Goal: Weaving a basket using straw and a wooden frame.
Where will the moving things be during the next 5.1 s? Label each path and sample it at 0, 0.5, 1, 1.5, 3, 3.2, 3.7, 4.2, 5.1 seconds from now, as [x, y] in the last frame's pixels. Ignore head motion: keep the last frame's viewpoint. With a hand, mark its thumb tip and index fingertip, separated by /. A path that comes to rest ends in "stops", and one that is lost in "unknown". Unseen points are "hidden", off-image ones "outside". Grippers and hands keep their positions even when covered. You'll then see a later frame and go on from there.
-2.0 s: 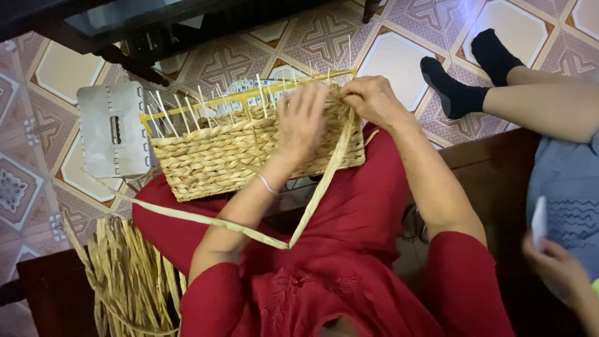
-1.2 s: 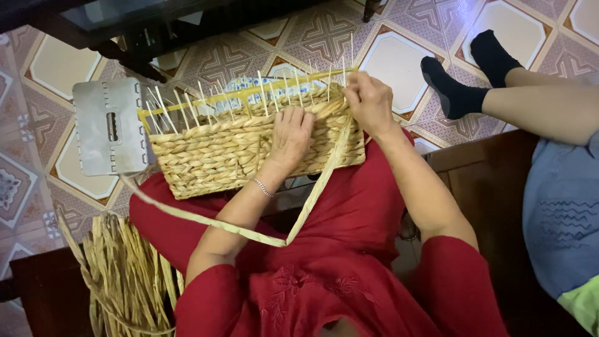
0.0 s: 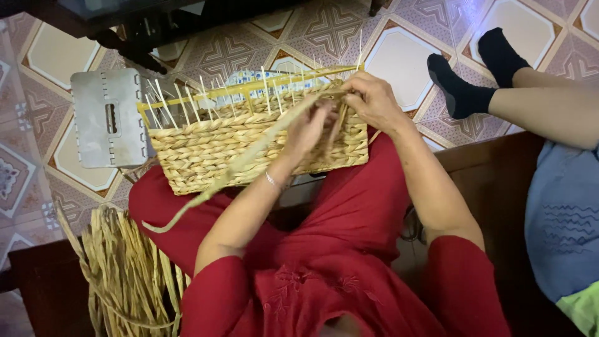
long pale straw strand: [248, 157] [192, 131] [204, 137] [196, 134] [264, 174] [267, 172] [262, 178] [260, 183] [253, 181]
short tan straw strand: [335, 129] [326, 148] [331, 134] [313, 97] [303, 98] [305, 101] [280, 111] [274, 113] [254, 136]
left hand: [330, 107]/[334, 107] [287, 112]/[289, 105] [339, 139]/[322, 117] [299, 100]/[305, 97] [301, 106]/[295, 85] [295, 112]/[295, 97] [263, 122]/[263, 119] [136, 181]/[133, 180] [130, 168]/[130, 162]
right hand: [348, 96]/[341, 90] [335, 98]/[340, 101] [332, 92]/[323, 86] [328, 104]/[320, 100] [324, 94]/[317, 92] [320, 92]/[319, 91] [322, 88]/[320, 83] stops

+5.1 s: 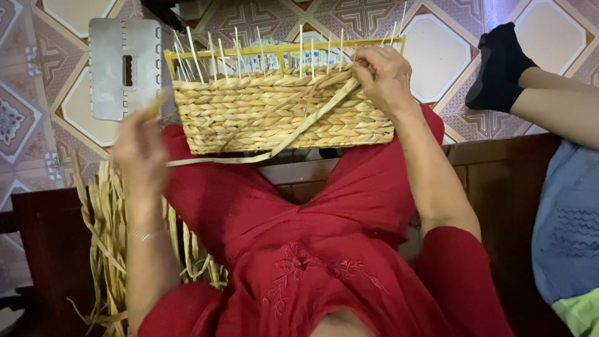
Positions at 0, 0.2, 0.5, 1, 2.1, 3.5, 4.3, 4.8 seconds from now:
long pale straw strand: [271, 154] [272, 151] [267, 149] [271, 151] [246, 163] [234, 102] [246, 95] [250, 88]
long golden straw strand: [152, 110] [209, 147] [246, 130] [226, 146] [247, 125] [284, 138] [232, 148] [223, 109]
short tan straw strand: [279, 109] [310, 103] [313, 102] [317, 101] hidden hidden hidden hidden
left hand: [154, 121]/[155, 115] [287, 87]/[280, 82] [340, 71]/[335, 69] [313, 85]/[314, 85] [308, 127]/[312, 114] [277, 65]/[288, 46] [312, 102]/[309, 91] [322, 99]/[331, 89]
right hand: [356, 65]/[356, 59] [359, 67]/[361, 63] [363, 79]/[368, 76] [363, 74]/[365, 77] [355, 56]/[353, 52] [345, 69]/[339, 67] [341, 72]/[330, 66] [340, 67]/[339, 68]

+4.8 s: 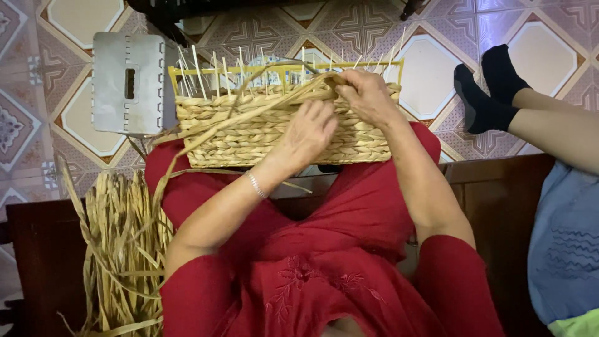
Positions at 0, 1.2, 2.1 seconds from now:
long pale straw strand: [251, 105] [311, 157] [263, 180]
long golden straw strand: [223, 124] [222, 109] [213, 110]
left hand: [322, 118]/[331, 108] [294, 100]/[297, 93] [291, 87]/[292, 78]
right hand: [340, 86]/[338, 87] [330, 83]/[337, 87] [328, 94]/[323, 88]

